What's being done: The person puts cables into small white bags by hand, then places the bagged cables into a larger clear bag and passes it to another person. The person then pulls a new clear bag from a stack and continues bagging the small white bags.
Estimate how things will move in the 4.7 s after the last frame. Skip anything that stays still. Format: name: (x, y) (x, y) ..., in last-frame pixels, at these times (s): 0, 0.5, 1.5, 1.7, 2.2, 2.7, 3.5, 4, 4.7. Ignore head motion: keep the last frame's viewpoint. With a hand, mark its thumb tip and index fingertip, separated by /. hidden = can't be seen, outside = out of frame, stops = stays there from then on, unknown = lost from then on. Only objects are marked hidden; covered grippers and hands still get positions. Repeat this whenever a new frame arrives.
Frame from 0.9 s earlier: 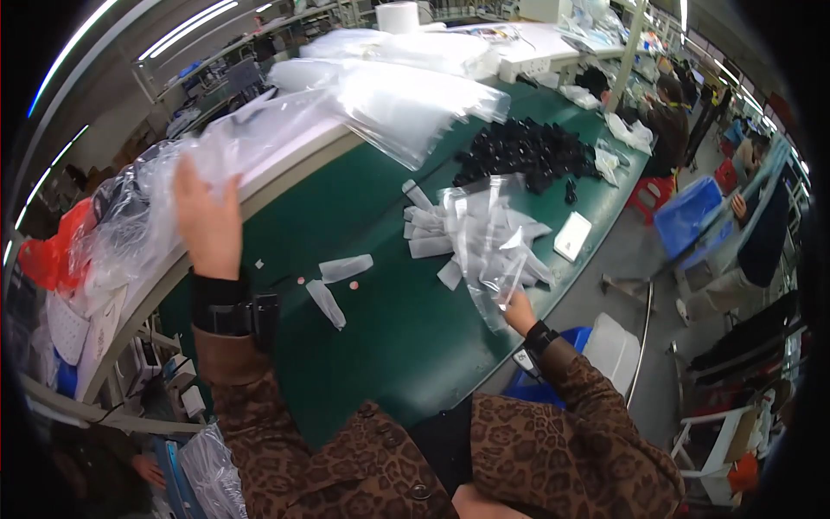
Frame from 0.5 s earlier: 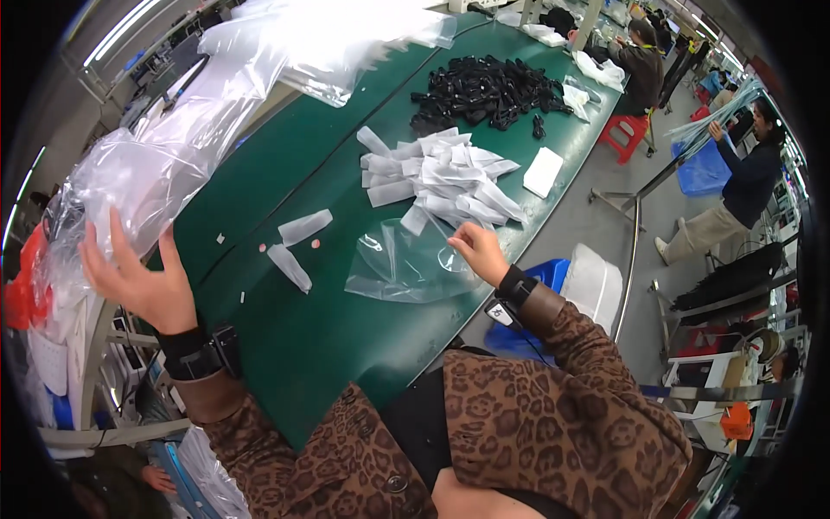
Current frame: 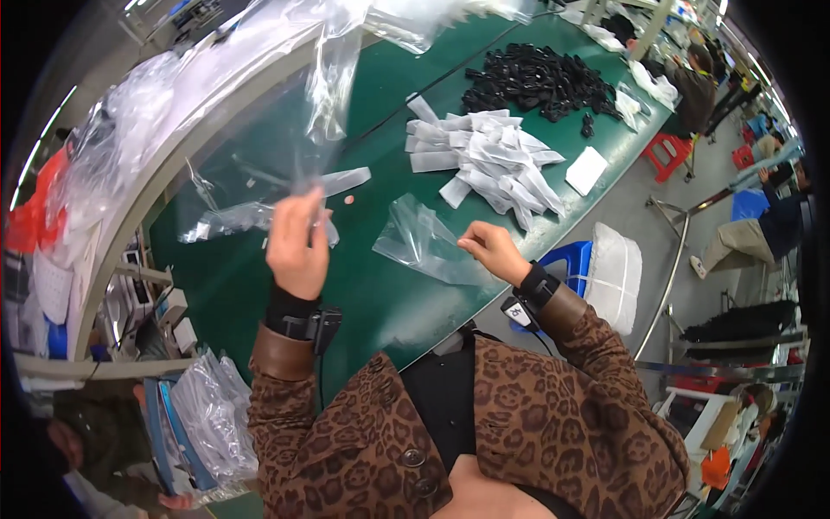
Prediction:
clear plastic bag: (425, 241) (430, 250) (394, 296) (378, 293) (362, 320) (363, 329) (360, 328) (366, 320) (354, 310)
clear plastic bag: (253, 169) (276, 280) (261, 302) stops
left hand: (323, 219)/(321, 197) (264, 321)/(264, 325) (342, 308)/(338, 299) (332, 287)/(324, 275) (401, 316)/(390, 306) (409, 300)/(407, 301) (405, 296)/(408, 300) (357, 312)/(363, 311) (366, 330)/(365, 319)
right hand: (459, 244)/(467, 244) (467, 272)/(475, 273) (436, 270)/(441, 275) (423, 273)/(430, 279) (412, 282)/(422, 287) (400, 294)/(418, 295) (410, 304)/(418, 299) (417, 275)/(423, 264) (395, 275)/(398, 272)

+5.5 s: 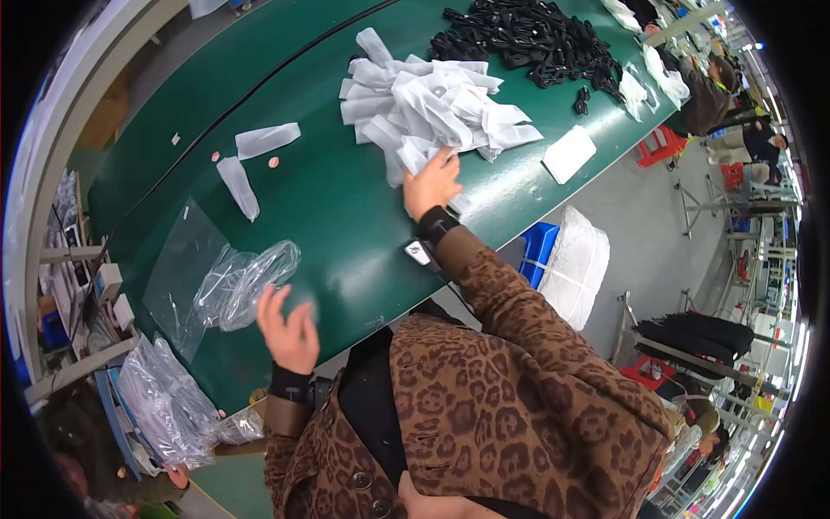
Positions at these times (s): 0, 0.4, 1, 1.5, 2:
small white bag with cable: hidden (428, 152) (385, 246) (384, 260) (398, 268)
small white bag with cable: hidden (406, 202) (366, 234) (374, 239) (388, 251)
left hand: (297, 312)/(301, 303) (343, 293)/(341, 283) (356, 265)/(350, 247) (361, 263)/(351, 246) (382, 287)/(371, 262)
right hand: (408, 167)/(450, 145) (406, 158)/(408, 152) (409, 223)/(408, 204) (408, 251)/(400, 243) (385, 163)/(375, 156)

